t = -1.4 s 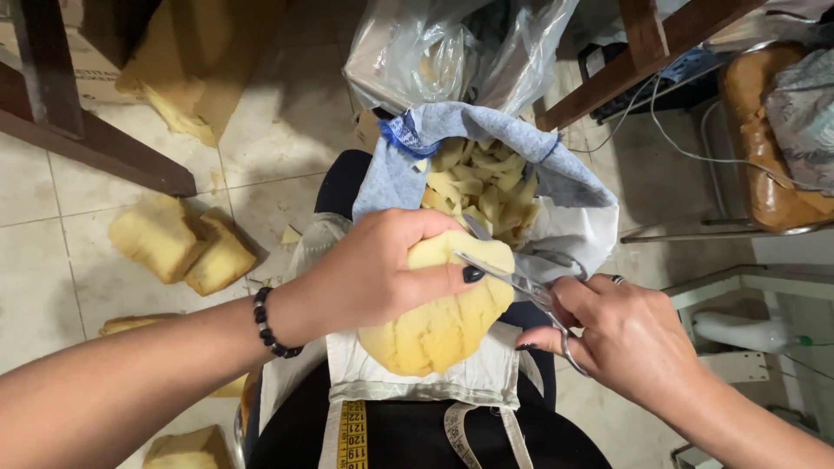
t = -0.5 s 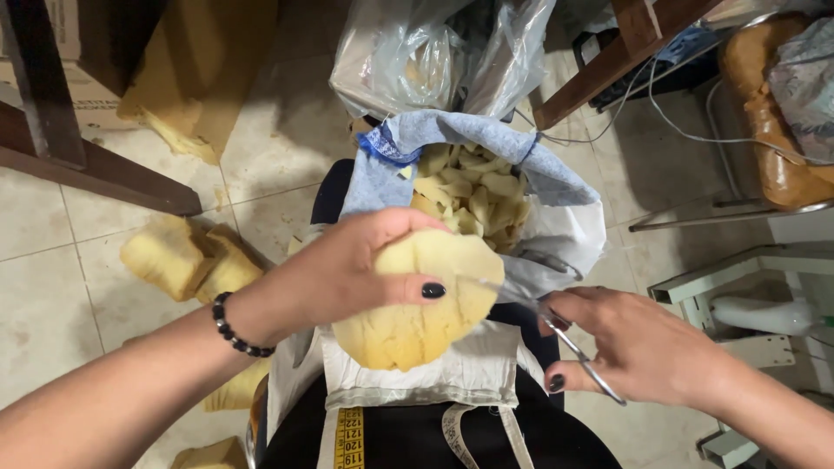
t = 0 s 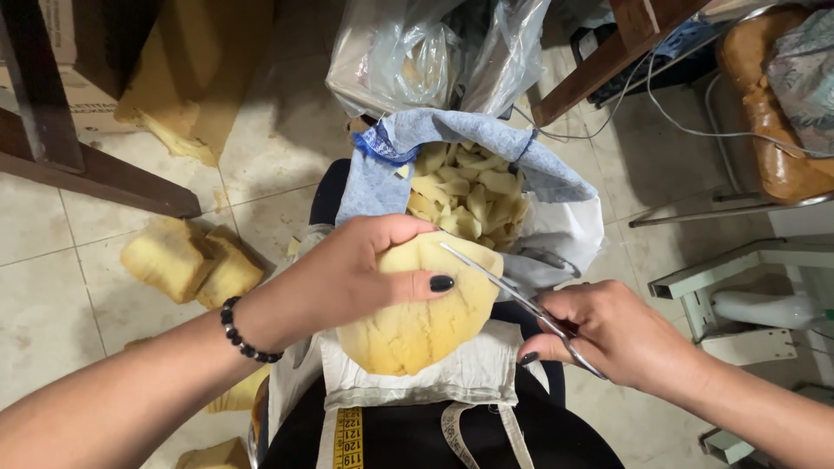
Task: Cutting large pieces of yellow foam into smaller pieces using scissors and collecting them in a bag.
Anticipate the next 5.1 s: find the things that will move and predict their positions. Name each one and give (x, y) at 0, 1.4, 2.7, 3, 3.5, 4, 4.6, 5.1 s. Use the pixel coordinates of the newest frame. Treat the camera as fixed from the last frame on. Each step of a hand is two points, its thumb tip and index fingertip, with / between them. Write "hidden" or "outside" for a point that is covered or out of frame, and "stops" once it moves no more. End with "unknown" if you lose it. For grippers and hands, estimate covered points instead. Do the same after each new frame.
rounded yellow foam piece: (420, 304) (410, 303) (408, 305) (413, 332) (419, 315) (409, 303) (413, 313) (416, 295)
large metal scissors: (519, 298) (524, 308) (519, 307) (522, 313) (511, 293) (507, 290) (512, 308) (502, 289)
left hand: (452, 286)/(457, 271) (436, 273)/(420, 285) (429, 313)/(452, 222) (439, 307)/(460, 281) (452, 281)/(467, 273) (440, 273)/(448, 269) (440, 312)/(453, 262) (445, 268)/(445, 255)
right hand: (522, 358)/(571, 343) (543, 371)/(559, 359) (525, 384)/(558, 306) (517, 389)/(562, 316) (511, 347)/(561, 323) (519, 352)/(563, 336) (515, 385)/(538, 331) (506, 343)/(555, 336)

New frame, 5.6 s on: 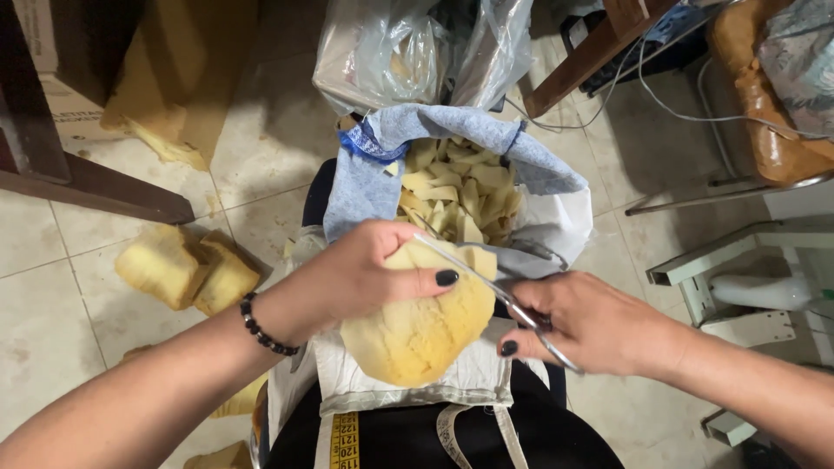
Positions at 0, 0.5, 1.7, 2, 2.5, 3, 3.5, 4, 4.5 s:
rounded yellow foam piece: (417, 313) (408, 294) (440, 259) (412, 281) (386, 280) (381, 260) (396, 287) (382, 248) (406, 291)
large metal scissors: (500, 294) (501, 277) (606, 232) (563, 260) (475, 311) (469, 304) (460, 306) (466, 285) (565, 271)
left hand: (451, 289)/(448, 286) (440, 266)/(451, 261) (424, 407)/(322, 168) (411, 312)/(408, 227) (398, 305)/(380, 226) (390, 278)/(374, 212) (404, 305)/(386, 240) (397, 269)/(365, 207) (407, 324)/(397, 279)
right hand: (504, 350)/(530, 337) (507, 330)/(545, 335) (521, 303)/(518, 252) (554, 381)/(504, 301) (458, 392)/(497, 335) (460, 361)/(502, 350) (443, 376)/(482, 332) (460, 341)/(474, 353) (598, 336)/(474, 289)

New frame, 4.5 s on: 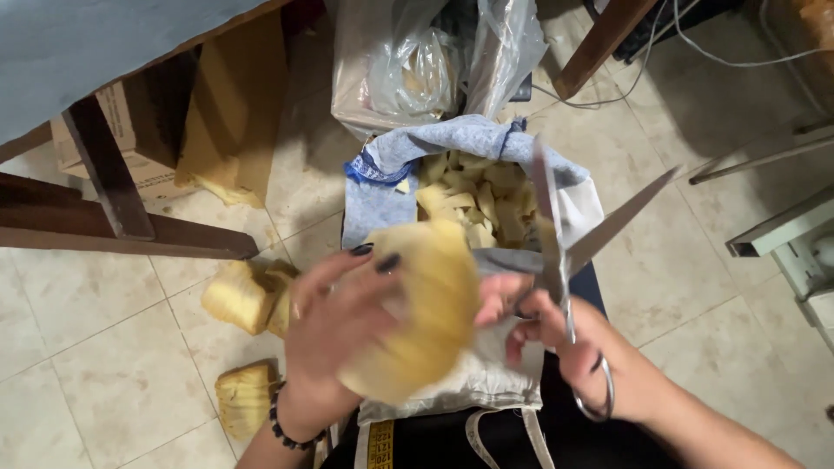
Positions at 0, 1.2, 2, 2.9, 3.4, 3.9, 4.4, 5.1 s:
rounded yellow foam piece: (414, 310) (416, 318) (419, 307) (409, 298) (420, 307) (429, 313) (421, 291) (428, 305)
large metal scissors: (558, 276) (483, 312) (486, 300) (500, 314) (486, 304) (485, 300) (495, 296) (497, 305)
left hand: (419, 341)/(404, 299) (416, 309)/(411, 265) (420, 292)/(410, 244) (418, 306)/(406, 245) (420, 302)/(418, 264) (434, 297)/(438, 278) (431, 267)/(434, 244) (438, 310)/(437, 244)
right hand: (583, 342)/(480, 301) (482, 387)/(506, 316) (486, 361)/(537, 337) (505, 401)/(513, 316) (488, 367)/(536, 336) (483, 360)/(531, 329) (494, 357)/(540, 341) (483, 372)/(520, 318)

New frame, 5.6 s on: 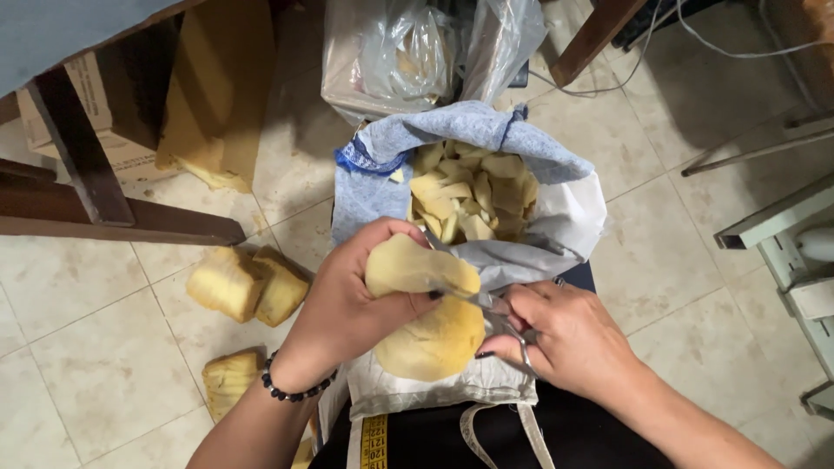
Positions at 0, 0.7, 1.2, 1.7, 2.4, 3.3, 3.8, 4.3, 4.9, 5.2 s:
rounded yellow foam piece: (425, 307) (425, 307) (422, 295) (396, 249) (452, 286) (404, 278) (410, 278) (404, 267) (392, 281) (440, 283)
large metal scissors: (487, 301) (491, 301) (485, 288) (566, 278) (559, 232) (486, 290) (483, 293) (477, 278) (534, 289) (528, 263)
left hand: (441, 295)/(427, 252) (437, 295)/(426, 244) (440, 283)/(431, 237) (411, 267)/(368, 182) (467, 328)/(461, 256) (418, 291)/(421, 246) (424, 279)/(430, 236) (413, 261)/(409, 211) (378, 307)/(377, 225) (446, 339)/(397, 214)
right hand: (483, 352)/(529, 329) (481, 356)/(540, 334) (476, 340)/(527, 320) (588, 366)/(499, 323) (528, 320)/(511, 299) (473, 359)/(510, 296) (470, 357)/(517, 322) (470, 334)/(481, 337) (519, 355)/(495, 274) (481, 316)/(494, 281)

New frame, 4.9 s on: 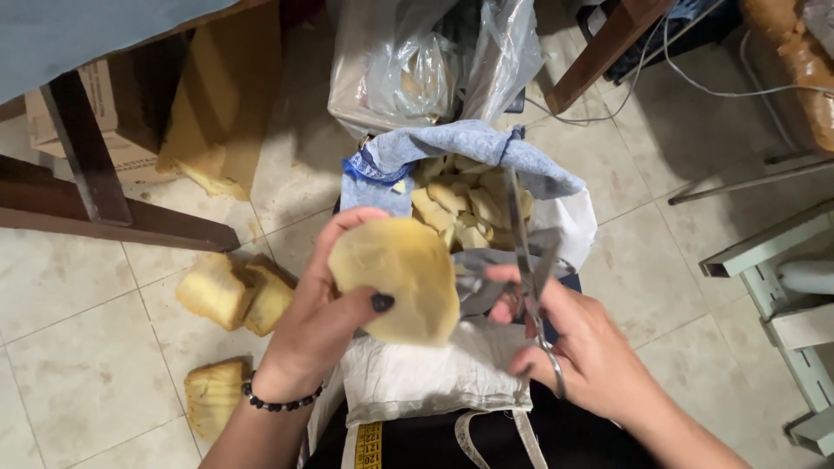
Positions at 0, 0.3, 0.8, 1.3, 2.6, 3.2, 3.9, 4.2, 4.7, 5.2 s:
rounded yellow foam piece: (396, 279) (441, 285) (417, 305) (420, 314) (416, 277) (429, 295) (436, 309) (435, 305) (423, 288) (449, 303)
large metal scissors: (530, 293) (524, 270) (524, 298) (482, 327) (481, 286) (501, 306) (490, 301) (486, 294) (505, 293) (544, 292)
left hand: (382, 302)/(384, 226) (446, 335)/(404, 216) (432, 321)/(399, 254) (434, 307)/(422, 262) (430, 261)/(419, 219) (443, 293)/(436, 238) (449, 295)/(445, 263) (451, 290)/(440, 244) (439, 285)/(414, 239) (469, 348)/(450, 266)
right hand: (515, 355)/(493, 279) (478, 320)/(492, 287) (522, 387)/(500, 317) (477, 418)/(495, 330) (477, 343)/(517, 341) (482, 379)/(504, 308) (475, 371)/(525, 332) (473, 351)/(528, 330) (494, 358)/(535, 354) (496, 319)/(496, 292)

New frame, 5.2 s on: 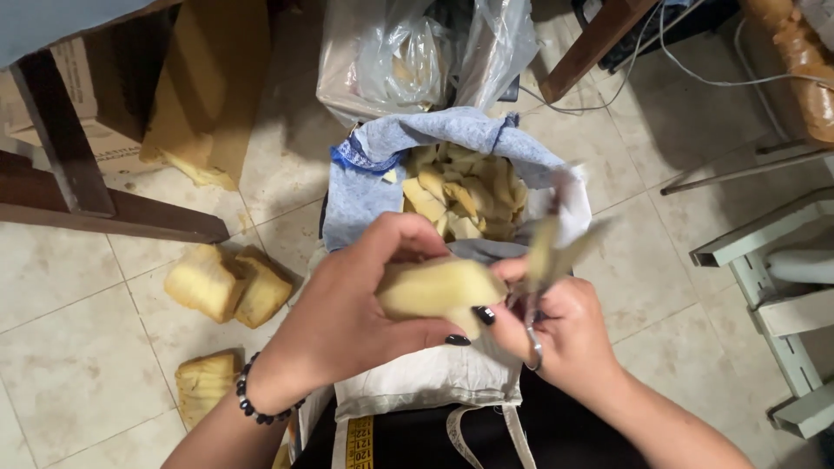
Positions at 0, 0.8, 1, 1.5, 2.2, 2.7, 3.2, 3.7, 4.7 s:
rounded yellow foam piece: (440, 292) (415, 283) (418, 288) (417, 285) (399, 276) (428, 295) (422, 285) (420, 279) (409, 269)
large metal scissors: (537, 280) (479, 300) (479, 294) (477, 291) (495, 291) (488, 296) (481, 288) (473, 267) (474, 281)
left hand: (461, 337)/(441, 254) (427, 293)/(425, 236) (433, 296)/(435, 245) (435, 287)/(432, 242) (421, 271)/(415, 227) (435, 303)/(443, 262) (435, 265)/(419, 278) (434, 264)/(435, 245) (420, 265)/(415, 234)
right hand: (488, 308)/(489, 281) (475, 379)/(497, 314) (463, 365)/(503, 323) (461, 359)/(495, 327) (475, 346)/(510, 333) (465, 358)/(516, 307) (472, 334)/(529, 321) (461, 311)/(505, 309) (466, 331)/(515, 324)

